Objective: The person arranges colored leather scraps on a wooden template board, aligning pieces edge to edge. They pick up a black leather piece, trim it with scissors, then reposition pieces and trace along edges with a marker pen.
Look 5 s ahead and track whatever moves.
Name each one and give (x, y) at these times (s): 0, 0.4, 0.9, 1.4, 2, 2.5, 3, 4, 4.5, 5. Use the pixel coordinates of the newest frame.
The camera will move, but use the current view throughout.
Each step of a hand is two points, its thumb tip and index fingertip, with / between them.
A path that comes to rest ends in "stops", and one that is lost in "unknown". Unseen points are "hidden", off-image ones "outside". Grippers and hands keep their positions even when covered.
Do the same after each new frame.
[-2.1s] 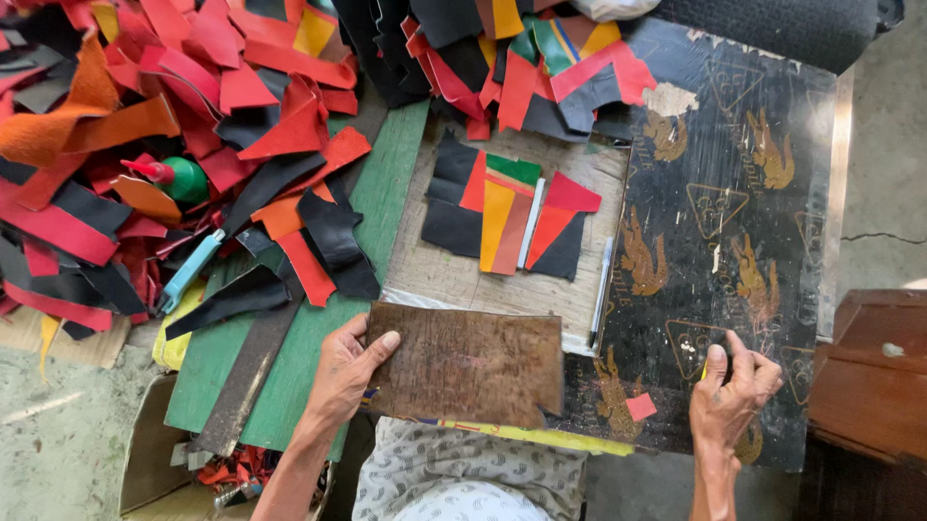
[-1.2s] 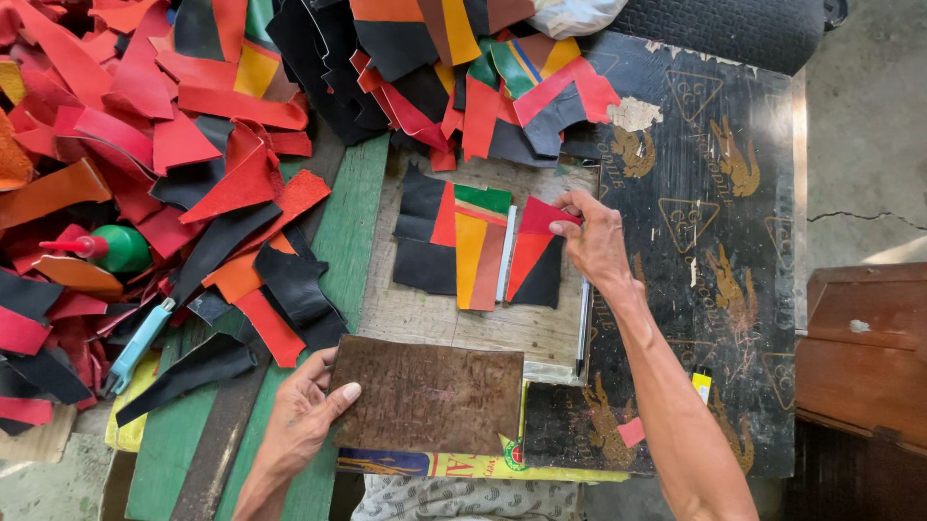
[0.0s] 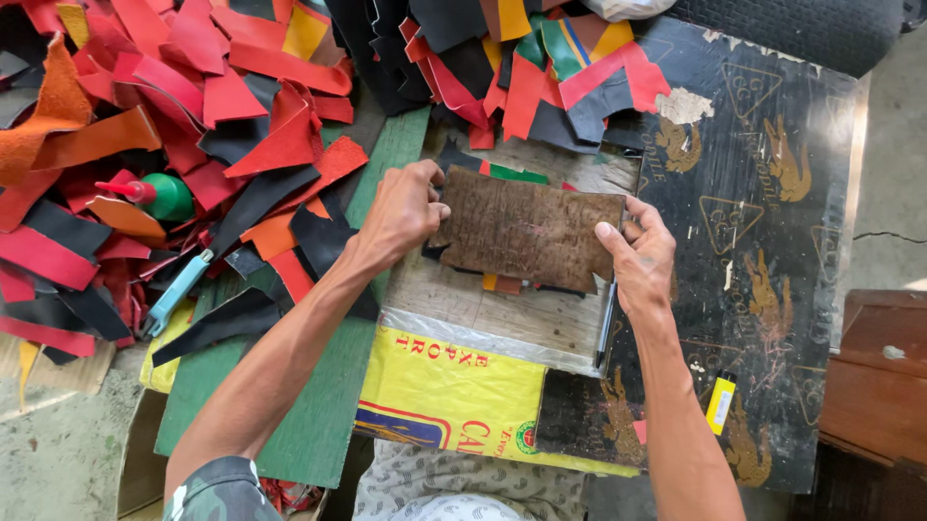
brown wooden template board: (529, 230) (522, 233) (519, 234) (523, 233) (519, 233) (521, 231) (518, 232) (555, 172) (524, 217) (520, 225)
left hand: (443, 206)/(438, 180) (434, 206)/(430, 186) (435, 209)/(429, 182) (437, 207)/(433, 182) (426, 203)/(426, 181) (432, 218)/(429, 189) (430, 218)/(429, 189) (443, 161)/(441, 139) (435, 204)/(429, 188) (425, 209)/(427, 189)
right hand: (601, 226)/(615, 197) (590, 233)/(608, 202) (581, 236)/(611, 202) (586, 234)/(614, 206) (586, 235)/(614, 209) (587, 230)/(616, 209) (581, 232)/(609, 205) (645, 170)/(672, 141) (592, 214)/(620, 184) (584, 224)/(612, 194)

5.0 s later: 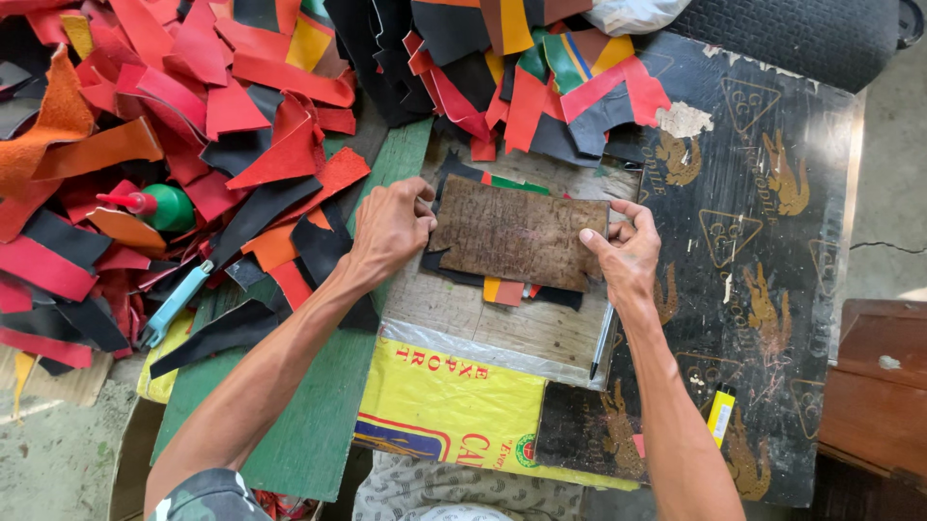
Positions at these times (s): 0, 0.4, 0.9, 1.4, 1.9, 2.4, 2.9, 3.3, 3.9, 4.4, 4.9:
brown wooden template board: (520, 234) (522, 236) (519, 236) (517, 238) (513, 237) (513, 235) (510, 238) (506, 237) stops
pink, red and black leather patchwork piece: (555, 295) (555, 295) (555, 295) (555, 295) (564, 290) (561, 288) (602, 230) (570, 199) (596, 216) stops
left hand: (425, 218)/(427, 197) (428, 221)/(431, 198) (426, 230)/(432, 201) (483, 264)/(507, 220) (482, 266)/(508, 222) (482, 264)/(512, 222) (482, 256)/(533, 241) (475, 256)/(532, 242) stops
right hand: (583, 234)/(611, 204) (585, 236)/(612, 203) (579, 237)/(608, 199) (590, 245)/(622, 202) (524, 301)/(536, 283) (526, 296)/(535, 281) (569, 315)/(606, 213) (557, 315)/(598, 209) (588, 285)/(618, 204) (598, 225)/(606, 214) (602, 215)/(602, 207)

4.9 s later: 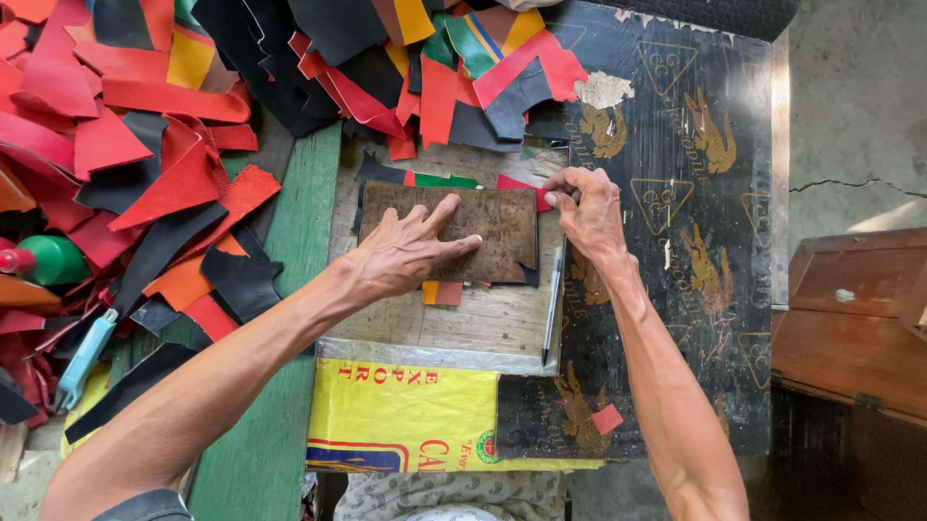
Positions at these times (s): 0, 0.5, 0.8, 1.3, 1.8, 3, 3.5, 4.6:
brown wooden template board: (449, 233) (449, 233) (448, 234) (448, 234) (448, 233) (456, 229) (457, 220) (427, 386)
pink, red and black leather patchwork piece: (536, 195) (536, 196) (535, 195) (535, 195) (535, 194) (517, 236) stops
left hand: (421, 261)/(478, 239) (422, 263)/(477, 240) (422, 263)/(477, 241) (419, 264)/(477, 239) (422, 264)/(478, 241) (391, 249)/(398, 181) (411, 194)/(411, 166) (356, 368)/(334, 323)
right hand: (548, 196)/(547, 188) (548, 196)/(545, 188) (549, 196)/(546, 189) (549, 196)/(548, 186) (547, 194)/(548, 185) (505, 276)/(513, 210) (502, 269)/(512, 203) (501, 388)/(529, 330)

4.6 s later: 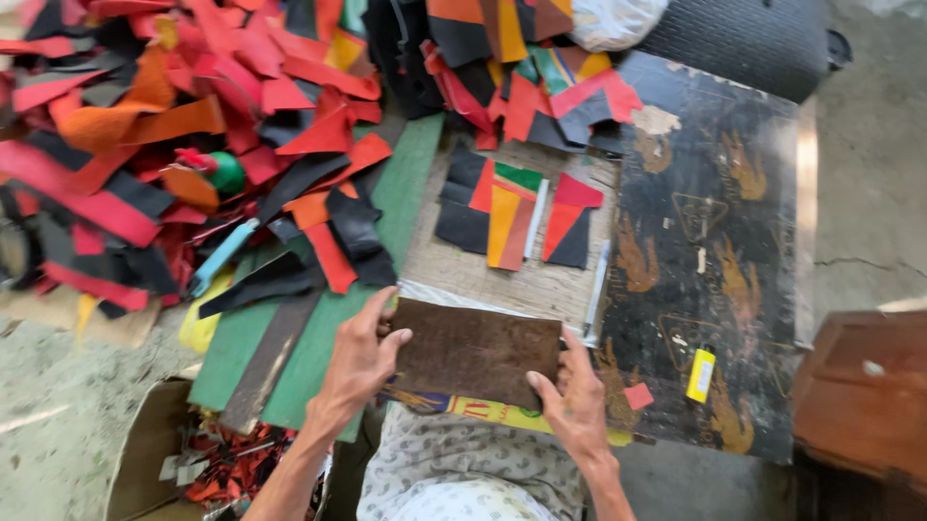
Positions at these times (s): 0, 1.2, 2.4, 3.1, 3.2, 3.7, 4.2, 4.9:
black leather scrap: (359, 234) (374, 246) (560, 237) (565, 237) (565, 237) (562, 239) (561, 238) (565, 232)
left hand: (408, 333)/(396, 290) (392, 248)/(384, 255) (540, 279)/(529, 284) (551, 278)/(539, 289) (552, 279)/(540, 290) (524, 326)/(511, 335) (545, 323)/(554, 290) (555, 310)/(551, 264)
right hand: (532, 380)/(564, 329) (540, 367)/(560, 326) (576, 223)/(586, 203) stops

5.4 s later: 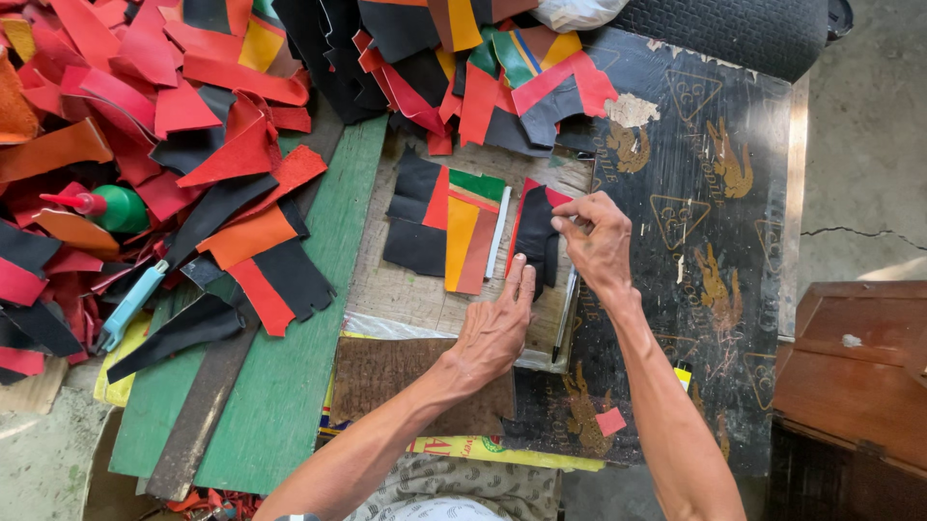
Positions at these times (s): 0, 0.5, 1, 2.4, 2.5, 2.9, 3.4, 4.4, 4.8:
brown wooden template board: (417, 386) (417, 386) (417, 386) (349, 371) (333, 378) (411, 385) (418, 387) (507, 432) (717, 366)
left hand: (521, 313)/(523, 266) (506, 318)/(523, 265) (452, 344)/(448, 303) (308, 351)/(310, 337) (298, 355)/(303, 340) (393, 357)/(397, 346) (401, 359)/(398, 346) (320, 331)/(314, 313) (530, 336)/(520, 331)
right hand: (556, 223)/(557, 212) (531, 251)/(542, 214) (522, 272)/(539, 212) (526, 259)/(540, 205) (529, 256)/(542, 204) (539, 265)/(554, 207) (550, 238)/(557, 209) (539, 426)/(538, 404) (716, 395)/(738, 373)

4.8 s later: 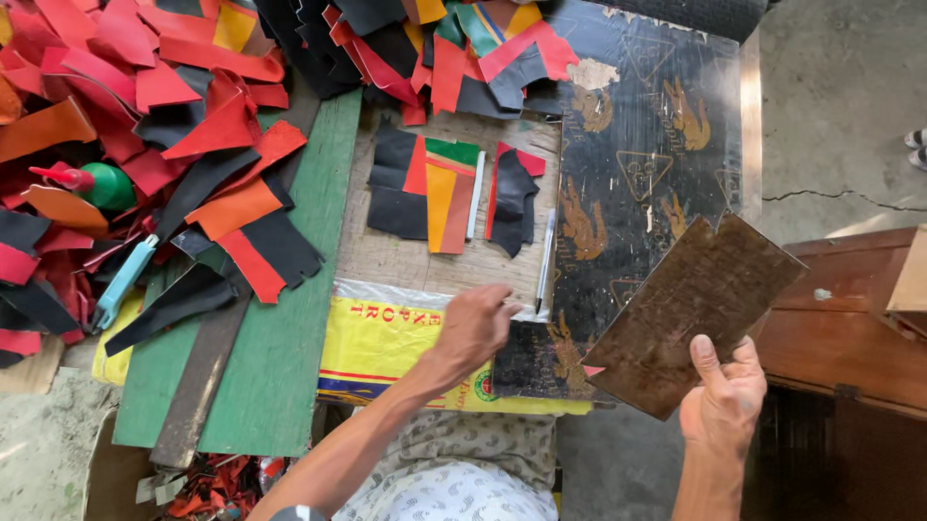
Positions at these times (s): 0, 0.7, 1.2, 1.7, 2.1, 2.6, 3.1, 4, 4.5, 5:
brown wooden template board: (695, 316) (640, 310) (632, 276) (598, 242) (594, 246) (587, 246) (576, 245) (554, 238) stops
black leather scrap: (513, 203) (513, 203) (513, 203) (513, 203) (516, 213) (517, 210) (516, 201) (510, 181) stops
clear pen: (545, 260) (540, 248) (506, 255) (511, 166) (528, 178) (532, 189) (535, 207) stops
left hand: (517, 305)/(508, 301) (525, 296)/(520, 290) (474, 312)/(472, 304) (491, 209)/(484, 161) (502, 210)/(500, 162) (499, 219)/(498, 158) (498, 239)/(486, 155) (494, 234)/(474, 157) (501, 238)/(476, 161) (505, 239)/(485, 160)
right hand: (696, 343)/(715, 320) (652, 328)/(667, 313) (639, 296)/(663, 267) (604, 255)/(626, 232) (598, 260)/(620, 234) (593, 257)/(614, 234) (588, 252)/(607, 229) (563, 243)/(584, 220) stops

